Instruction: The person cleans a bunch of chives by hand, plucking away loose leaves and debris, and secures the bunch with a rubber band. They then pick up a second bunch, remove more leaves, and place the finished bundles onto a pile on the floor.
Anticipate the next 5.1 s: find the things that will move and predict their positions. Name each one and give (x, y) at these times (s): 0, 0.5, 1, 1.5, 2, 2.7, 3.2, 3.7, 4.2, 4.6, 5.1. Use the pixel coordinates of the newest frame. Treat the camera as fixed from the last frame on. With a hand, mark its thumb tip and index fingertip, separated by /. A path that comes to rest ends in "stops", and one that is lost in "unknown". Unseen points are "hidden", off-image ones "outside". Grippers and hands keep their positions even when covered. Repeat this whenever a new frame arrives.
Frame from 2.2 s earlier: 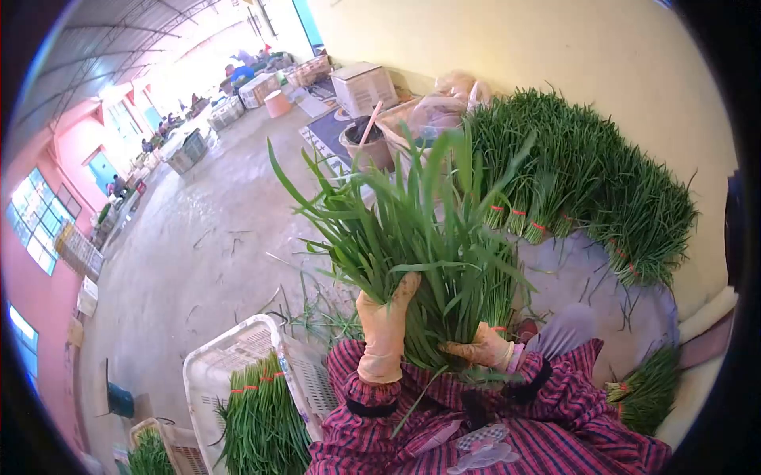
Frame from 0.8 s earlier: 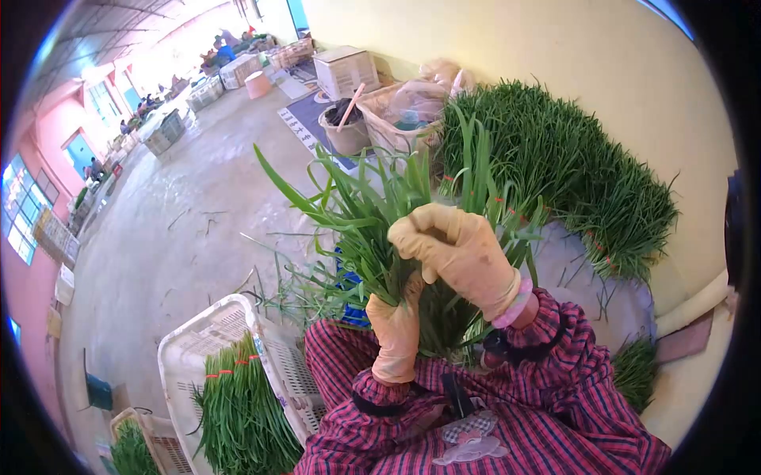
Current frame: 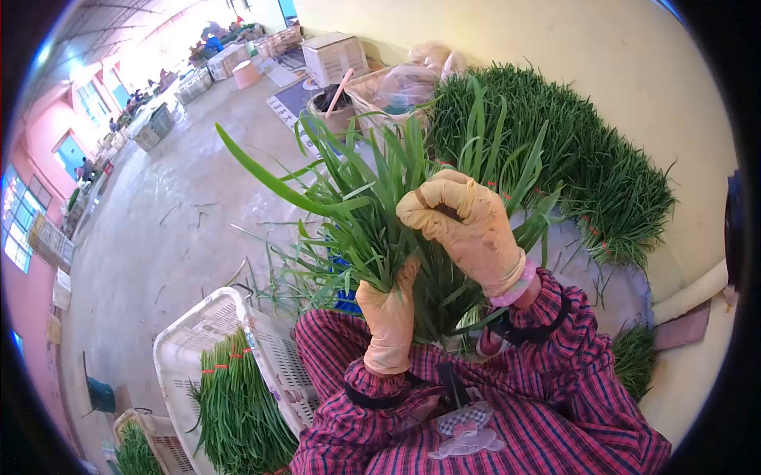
bunch of chives with red band: (410, 237) (416, 243) (413, 239) (422, 243) (346, 245) (487, 243) (526, 272) (664, 284) (642, 369) (619, 368) (619, 368)
bunch of chives with red band: (481, 250) (481, 250) (481, 250) (481, 250) (481, 250) (481, 250) (481, 250) (481, 250) (481, 250) (504, 232) (507, 217)
left hand: (407, 261)/(399, 247) (412, 268)/(397, 247) (413, 268)/(400, 250) (400, 255)/(390, 247) (270, 204)/(290, 191) (330, 208)/(320, 185) (479, 251)/(490, 251) (453, 159)/(457, 164) (421, 261)/(429, 265) (466, 305)/(459, 305) (476, 280)/(478, 287)
right hand: (410, 216)/(410, 208) (409, 263)/(406, 249) (419, 269)/(407, 247) (504, 177)/(486, 169) (512, 238)/(517, 217) (491, 282)/(476, 308) (526, 302)/(504, 293) (653, 309)/(645, 316) (607, 389)/(605, 391) (564, 412)/(578, 411) (545, 383)/(555, 380)

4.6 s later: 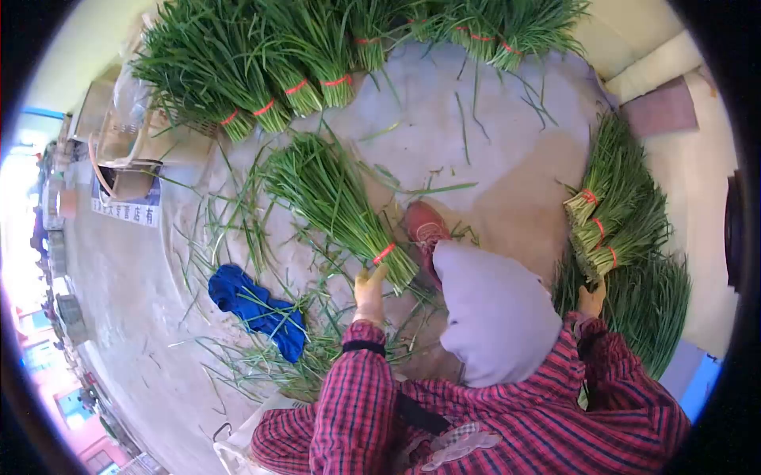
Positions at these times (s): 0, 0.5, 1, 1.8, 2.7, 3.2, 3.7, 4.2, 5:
bunch of chives with red band: (337, 208) (328, 214) (236, 378) (257, 466) (235, 465) (230, 438) (233, 454) (230, 473) (229, 471)
left hand: (384, 268)/(378, 266) (367, 251)/(380, 245) (332, 409)/(305, 371) (350, 472)/(317, 450) (285, 459)/(271, 439) (282, 442)/(273, 425) (262, 452)/(255, 435) (269, 460)/(258, 443) (274, 455)/(263, 441)
right hand: (582, 285)/(597, 271) (543, 267)/(551, 252) (511, 308)/(495, 270) outside outside/(235, 422) (275, 449)/(260, 417) (288, 458)/(272, 396) (291, 453)/(258, 409) (259, 469)/(251, 459)

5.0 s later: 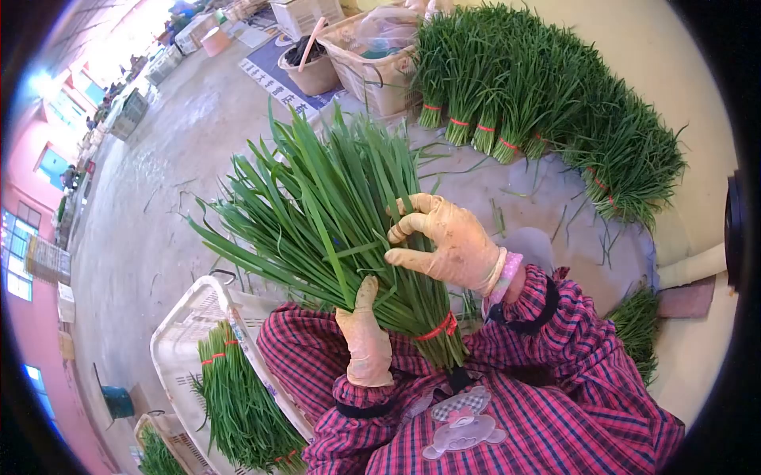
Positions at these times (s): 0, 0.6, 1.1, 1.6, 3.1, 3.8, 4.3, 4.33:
bunch of chives with red band: (363, 237) (360, 240) (360, 244) (408, 227) (379, 210) (364, 214) (344, 222) (343, 222)
left hand: (372, 279)/(360, 268) (367, 278)/(359, 268) (352, 275)/(349, 265) (357, 277)/(373, 275) (369, 262)/(362, 249) stops
right hand: (399, 254)/(405, 240) (412, 248)/(411, 239) (433, 221)/(438, 194) (448, 242)/(423, 245) (459, 166)/(459, 141) (406, 155)/(402, 153) (328, 230)/(313, 209) (326, 230)/(310, 210)

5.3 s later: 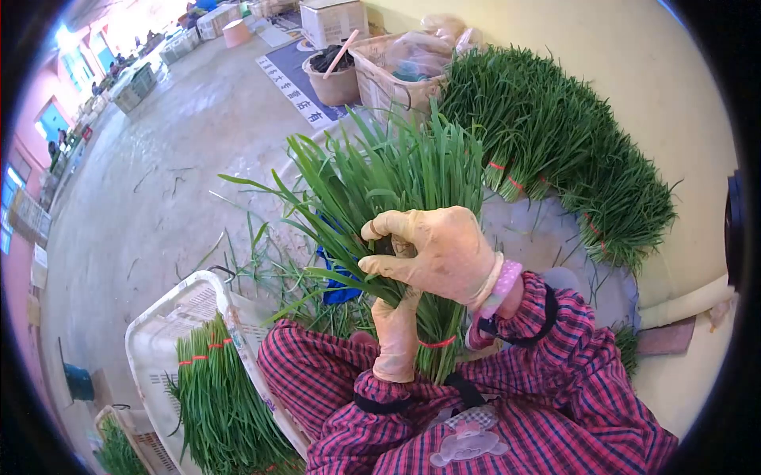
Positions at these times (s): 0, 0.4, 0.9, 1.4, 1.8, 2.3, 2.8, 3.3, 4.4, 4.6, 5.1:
bunch of chives with red band: (402, 232) (402, 230) (397, 229) (375, 249) (367, 251) (370, 250) (403, 264) stops
left hand: (417, 282)/(411, 269) (416, 280)/(407, 266) (417, 280)/(410, 267) (406, 272)/(398, 260) (403, 267)/(395, 260) (412, 252)/(404, 248) (496, 285)/(487, 266) (462, 337)/(453, 313) (419, 375)/(413, 360) (424, 371)/(426, 365) (415, 369)/(416, 365)
right hand: (377, 260)/(379, 234) (396, 235)/(384, 234) (428, 252)/(414, 266) (478, 270)/(451, 270) (486, 271)/(468, 271) (510, 249)/(488, 259) (508, 261)/(490, 295) (487, 312)/(474, 352) (453, 393)/(418, 374) (445, 411)/(420, 371) (437, 411)/(426, 363)

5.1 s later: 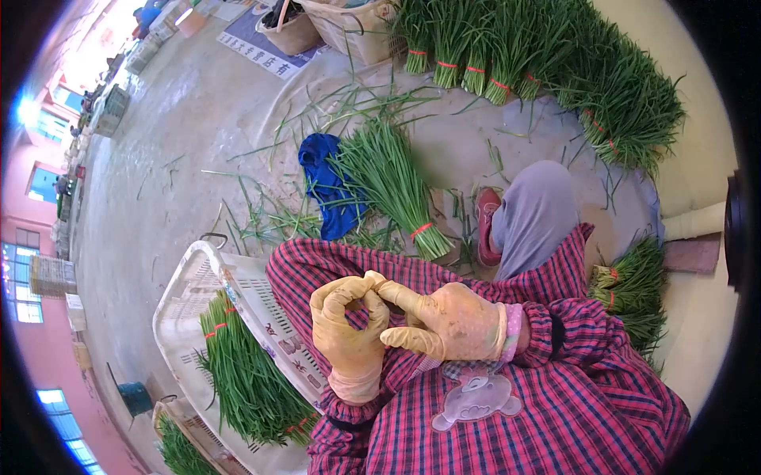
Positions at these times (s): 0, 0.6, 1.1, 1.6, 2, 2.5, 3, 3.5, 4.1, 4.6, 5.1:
left hand: (371, 289)/(363, 284) (381, 290)/(378, 284) (397, 297)/(394, 290) (412, 298)/(406, 293) (404, 292)/(402, 278) (404, 297)/(399, 270) (312, 288)/(323, 275) (318, 327)/(330, 315) (436, 383)/(441, 372) (442, 405)/(441, 396) (434, 399)/(432, 389)
right hand: (390, 338)/(376, 280) (402, 298)/(389, 274) (421, 301)/(424, 294) (434, 310)/(432, 301) (438, 288)/(430, 298) (429, 270)/(414, 289) (471, 209)/(443, 218) (471, 201)/(455, 227) (458, 195)/(433, 224) (448, 367)/(423, 355) (418, 363)/(416, 355)

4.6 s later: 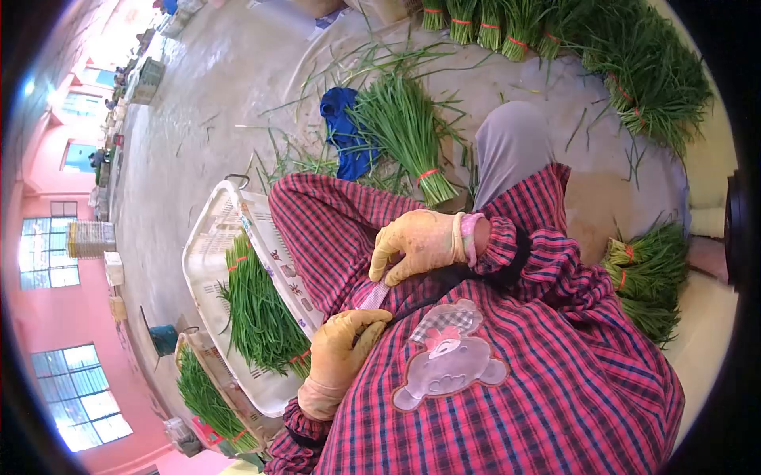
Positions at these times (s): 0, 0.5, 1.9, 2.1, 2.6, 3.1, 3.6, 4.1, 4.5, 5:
left hand: (383, 325)/(385, 317) (378, 318)/(377, 308) (362, 301)/(355, 283) (322, 250)/(324, 227) (367, 210)/(378, 200) (397, 207)/(388, 177) (414, 221)/(411, 208) (385, 205)/(388, 180) (344, 133)/(344, 121) (324, 130)/(338, 124)
right hand: (393, 288)/(374, 274) (362, 276)/(362, 269) (364, 248)/(339, 241) (373, 230)/(341, 230) (367, 236)/(352, 257) (391, 123)/(352, 130) (383, 147)/(361, 128) (350, 207)/(330, 165) (416, 106)/(415, 113) (418, 185)/(445, 164)

